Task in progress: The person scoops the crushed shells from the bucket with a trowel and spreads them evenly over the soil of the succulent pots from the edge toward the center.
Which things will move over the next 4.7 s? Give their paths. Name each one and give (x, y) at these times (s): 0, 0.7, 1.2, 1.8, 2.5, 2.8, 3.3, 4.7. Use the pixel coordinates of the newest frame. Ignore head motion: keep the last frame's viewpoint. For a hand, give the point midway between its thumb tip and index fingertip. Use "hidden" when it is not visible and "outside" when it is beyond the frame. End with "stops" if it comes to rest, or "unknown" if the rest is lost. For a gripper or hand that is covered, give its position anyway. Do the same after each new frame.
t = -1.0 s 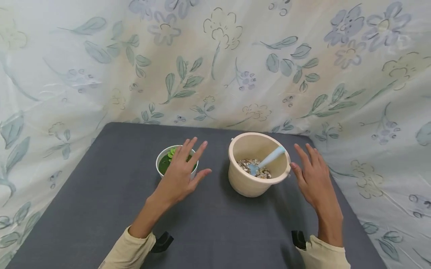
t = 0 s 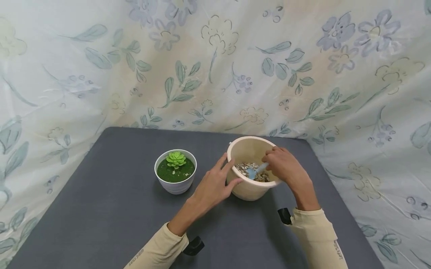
light blue trowel: (261, 169) (262, 166) (258, 165) (262, 164) (266, 155) (251, 153) (224, 153) (181, 157)
left hand: (240, 169) (240, 170) (240, 170) (240, 170) (221, 164) (193, 162) (165, 164) (165, 171)
right hand: (267, 168) (272, 162) (268, 162) (278, 161) (287, 153) (271, 151) (243, 150) (195, 152)

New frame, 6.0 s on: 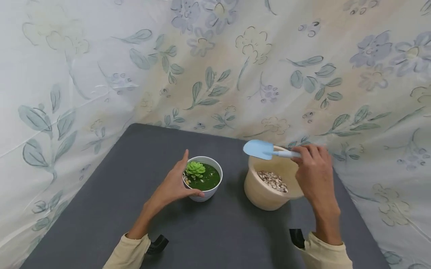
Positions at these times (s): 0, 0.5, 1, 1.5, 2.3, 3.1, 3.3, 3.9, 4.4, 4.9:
light blue trowel: (273, 152) (290, 172) (283, 174) (281, 174) (278, 175) (294, 169) (292, 168) (254, 168) (221, 171) (214, 167)
left hand: (197, 171) (220, 168) (262, 175) (262, 176) (261, 176) (260, 175) (251, 173) (203, 170) (197, 174) (197, 174)
right hand: (295, 153) (305, 169) (294, 171) (289, 171) (295, 174) (316, 171) (316, 169) (275, 167) (238, 167) (227, 164)

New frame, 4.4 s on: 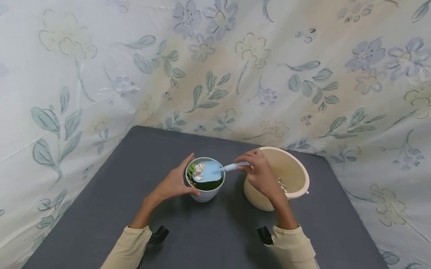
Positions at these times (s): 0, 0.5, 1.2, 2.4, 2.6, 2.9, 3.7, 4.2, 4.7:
light blue trowel: (222, 170) (214, 166) (216, 160) (282, 161) (294, 166) (295, 172) (287, 174) (279, 175) (274, 176)
left hand: (198, 173) (198, 173) (197, 173) (205, 172) (222, 167) (258, 173) (263, 175) stops
right hand: (237, 166) (227, 163) (230, 157) (302, 163) (314, 168) (310, 169) (298, 171) (289, 172) (286, 174)

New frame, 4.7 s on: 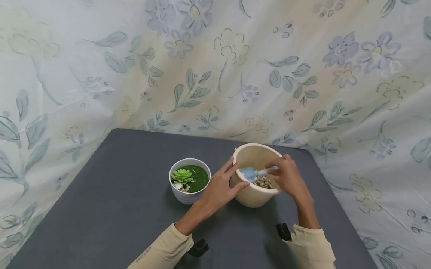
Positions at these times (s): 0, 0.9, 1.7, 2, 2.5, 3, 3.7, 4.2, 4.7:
light blue trowel: (257, 173) (266, 171) (274, 165) (267, 161) (232, 161) (204, 166) (200, 163) (204, 163) (206, 165)
left hand: (245, 173) (244, 172) (232, 167) (207, 166) (183, 173) stops
right hand: (270, 170) (284, 169) (295, 165) (288, 161) (252, 159) (220, 162) (212, 159) (217, 157) (220, 159)

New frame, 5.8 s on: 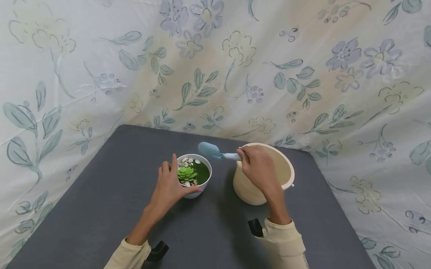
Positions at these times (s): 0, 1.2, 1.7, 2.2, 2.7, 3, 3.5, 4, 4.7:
light blue trowel: (222, 155) (277, 163) (268, 170) (262, 171) (265, 170) (268, 169) (276, 166) (260, 163) (218, 163)
left hand: (188, 172) (222, 168) (249, 173) (249, 174) (249, 174) (247, 174) (245, 172) (221, 168) (190, 167)
right hand: (240, 153) (286, 160) (278, 170) (269, 169) (279, 169) (284, 168) (294, 167) (277, 164) (233, 163)

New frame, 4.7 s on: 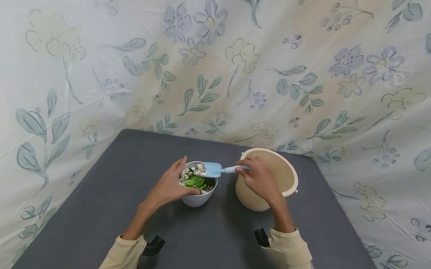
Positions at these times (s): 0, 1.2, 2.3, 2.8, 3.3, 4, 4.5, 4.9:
light blue trowel: (222, 170) (215, 174) (227, 169) (261, 164) (281, 174) (265, 181) (268, 178) (275, 175)
left hand: (194, 174) (192, 183) (193, 181) (194, 182) (237, 172) (253, 181) stops
right hand: (237, 170) (228, 175) (244, 169) (276, 167) (293, 170) (273, 179) (283, 176) (293, 174)

